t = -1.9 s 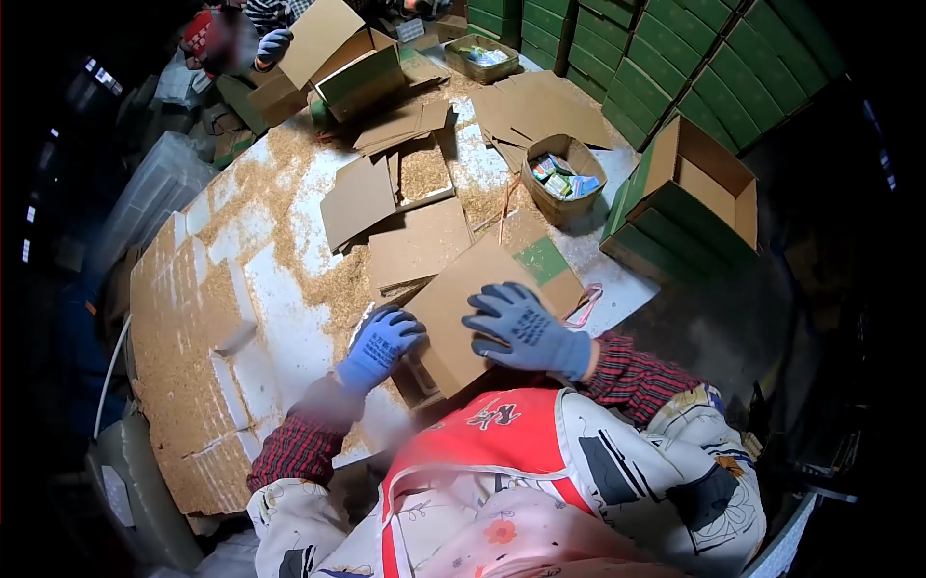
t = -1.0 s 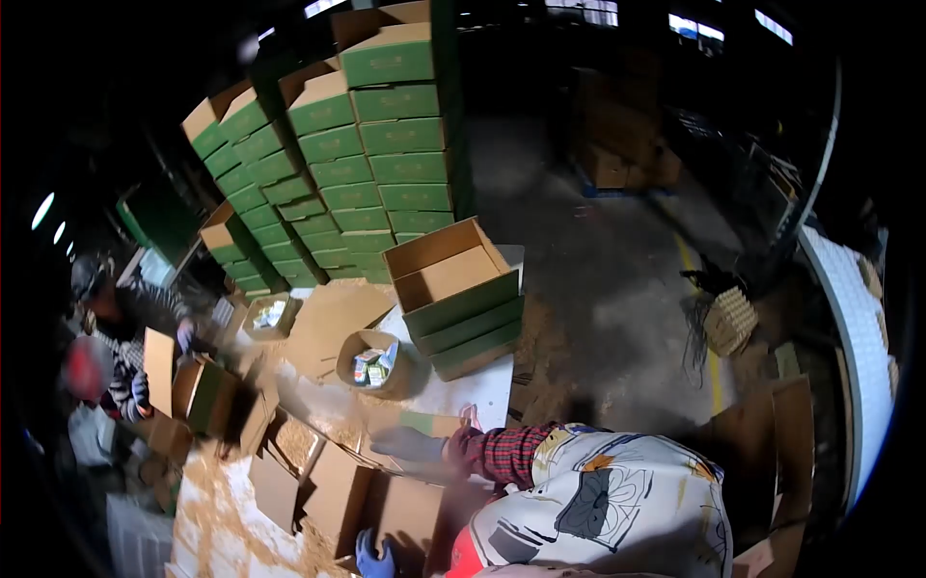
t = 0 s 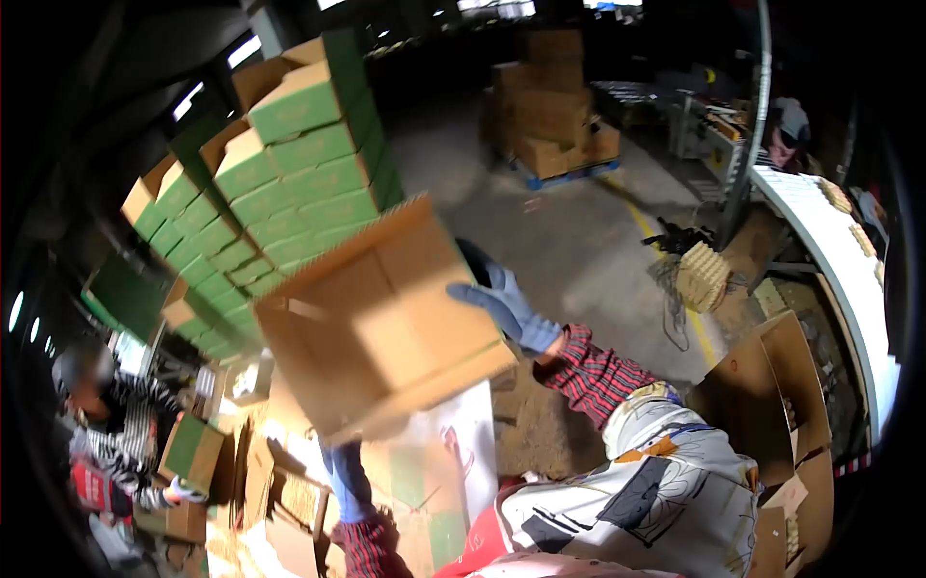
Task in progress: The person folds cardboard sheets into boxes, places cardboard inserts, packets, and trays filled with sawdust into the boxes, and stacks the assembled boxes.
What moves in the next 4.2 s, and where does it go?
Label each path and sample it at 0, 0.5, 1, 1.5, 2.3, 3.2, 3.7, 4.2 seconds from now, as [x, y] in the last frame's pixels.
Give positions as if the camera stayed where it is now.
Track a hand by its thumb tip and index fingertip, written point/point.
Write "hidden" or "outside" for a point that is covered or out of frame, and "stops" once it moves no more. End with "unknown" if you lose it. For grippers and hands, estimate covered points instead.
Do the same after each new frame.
green cardboard box: [383, 318] [388, 307] [370, 301] stops
brown cardboard insert: [388, 318] [387, 290] [374, 281] stops
green cardboard box: [420, 499] [420, 499] [420, 499] [420, 499] [442, 548] [407, 574] outside [425, 566]
left hand: [356, 446]/[334, 427] [397, 390]/[367, 373] [484, 569]/[434, 572] outside outside outside [401, 574]/[379, 573] outside
right hand: [447, 294]/[450, 251] [418, 281]/[423, 271] [484, 445]/[481, 445] [425, 437]/[417, 431] [453, 491]/[442, 475] [354, 535]/[342, 498] [405, 545]/[385, 543] [415, 507]/[403, 501]

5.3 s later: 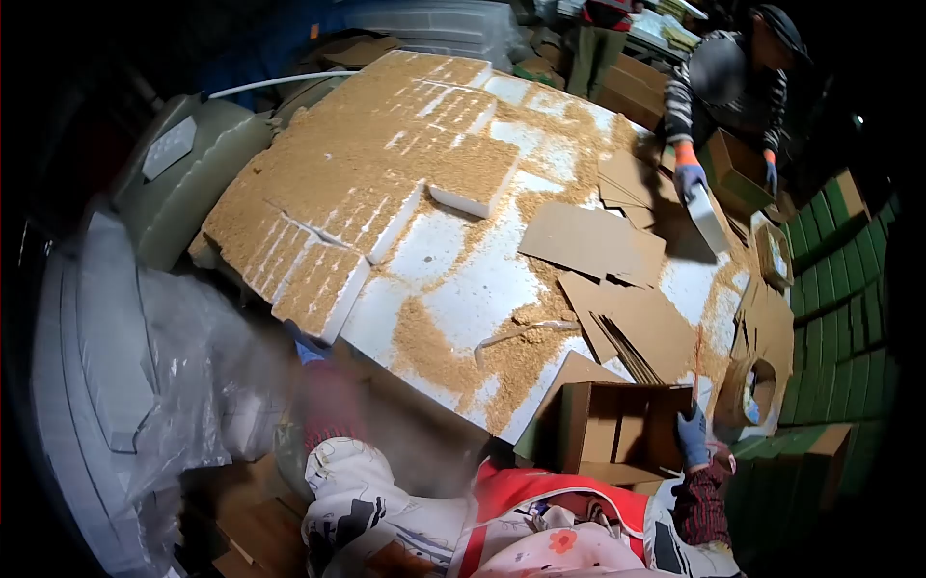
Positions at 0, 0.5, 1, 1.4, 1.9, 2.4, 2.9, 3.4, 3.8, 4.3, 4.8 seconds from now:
foam tray of sawdust: [318, 289] [455, 360] [646, 419] [635, 424] [615, 419] stops
small printed packet: hidden hidden hidden hidden [764, 389] [767, 403] [775, 399] [755, 401] [696, 426] [696, 428] [688, 456]
brown cardboard insert: [570, 238] [570, 238] [570, 238] [570, 238] [570, 238] [578, 239] [563, 286] [663, 317] [683, 355] [653, 390] [670, 395]
left hand: [288, 317]/[303, 308] [392, 385]/[418, 376] [599, 412]/[595, 382] [610, 430]/[590, 391] [626, 344]/[623, 325] [596, 287]/[598, 255] [604, 261]/[619, 244] [681, 362]/[698, 351] [687, 397]/[705, 389] [652, 442]/[679, 430] [670, 450]/[690, 436]
right hand: [676, 412]/[688, 396] [673, 401]/[683, 388] [681, 392]/[665, 385] [751, 373]/[761, 369] [769, 384]/[767, 384] [768, 416]/[778, 410] [776, 407]/[781, 407] [756, 414]/[764, 408] [703, 432]/[707, 422] [708, 428]/[711, 411] [700, 443]/[709, 416]

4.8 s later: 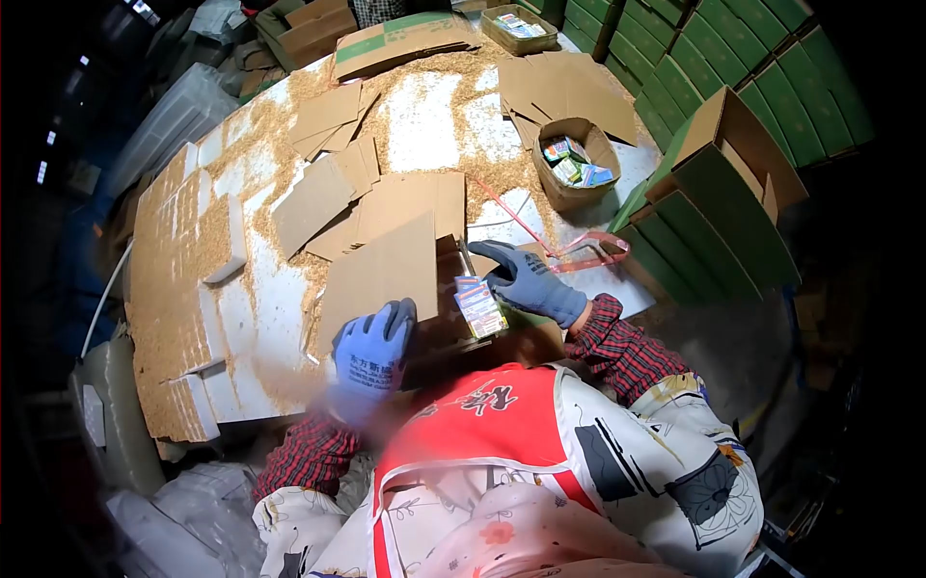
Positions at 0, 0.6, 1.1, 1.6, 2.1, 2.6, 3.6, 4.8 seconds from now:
green cardboard box: [434, 318] [434, 318] [434, 318] [434, 318] [419, 308] [853, 205] [745, 219] [745, 219]
brown cardboard insert: [380, 282] [396, 306] [400, 312] [419, 314] [422, 319] [833, 192] hidden hidden
group of sawdust foam trays: hidden hidden hidden hidden hidden hidden [143, 386] [130, 427]
left hand: [406, 336]/[411, 307] [435, 336]/[434, 325] [434, 346]/[435, 323] [382, 329]/[373, 307] [380, 312]/[376, 309] [710, 190]/[690, 123] [327, 427]/[306, 425] [165, 444]/[172, 440]
right hand: [491, 280]/[471, 249] [479, 274]/[483, 234] [487, 288]/[476, 248] [535, 207]/[546, 182] [458, 302]/[479, 259] [863, 300]/[863, 274] [493, 378]/[493, 359] [153, 402]/[145, 393]

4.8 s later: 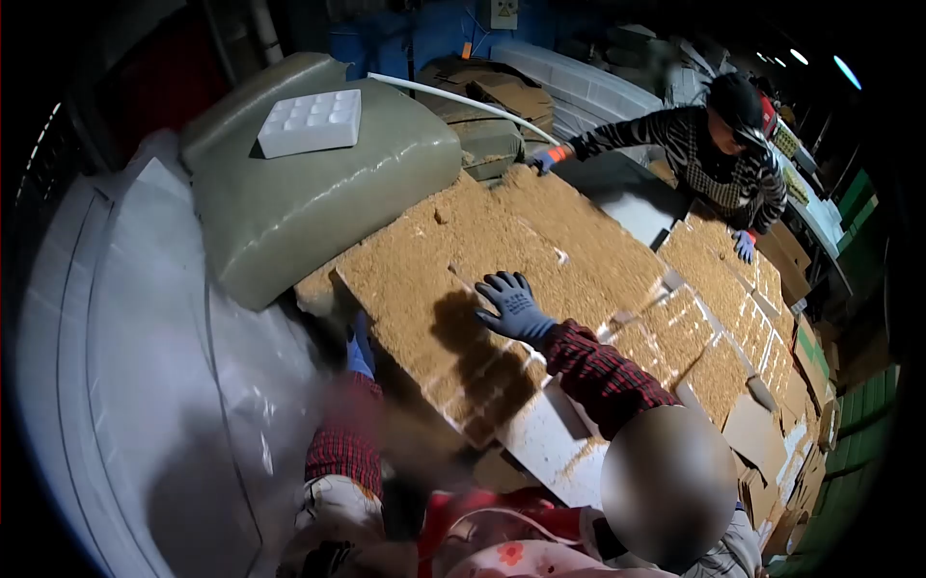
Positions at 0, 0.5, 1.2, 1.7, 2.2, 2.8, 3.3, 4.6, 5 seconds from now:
green cardboard box: outside outside outside outside [677, 557] [717, 570] [732, 512] [698, 559] [707, 539]
foam tray of sawdust: [485, 387] [485, 387] [459, 369] [534, 416] [580, 465] stops
group of sawdust foam trays: [427, 289] [448, 294] [482, 309] [497, 315] [489, 285] stops
left hand: [358, 319]/[363, 320] [388, 326]/[383, 326] [402, 322]/[406, 325] [393, 309]/[400, 307] outside/[653, 565] [717, 500]/[706, 491] [727, 500]/[719, 494] [715, 563]/[717, 550] [676, 509]/[682, 485]
right hand: [480, 315]/[481, 288] [399, 231]/[409, 225] [421, 238]/[436, 240] [579, 433]/[596, 421] outside outside [721, 530]/[727, 525] [721, 566]/[730, 544] [756, 559]/[758, 538]

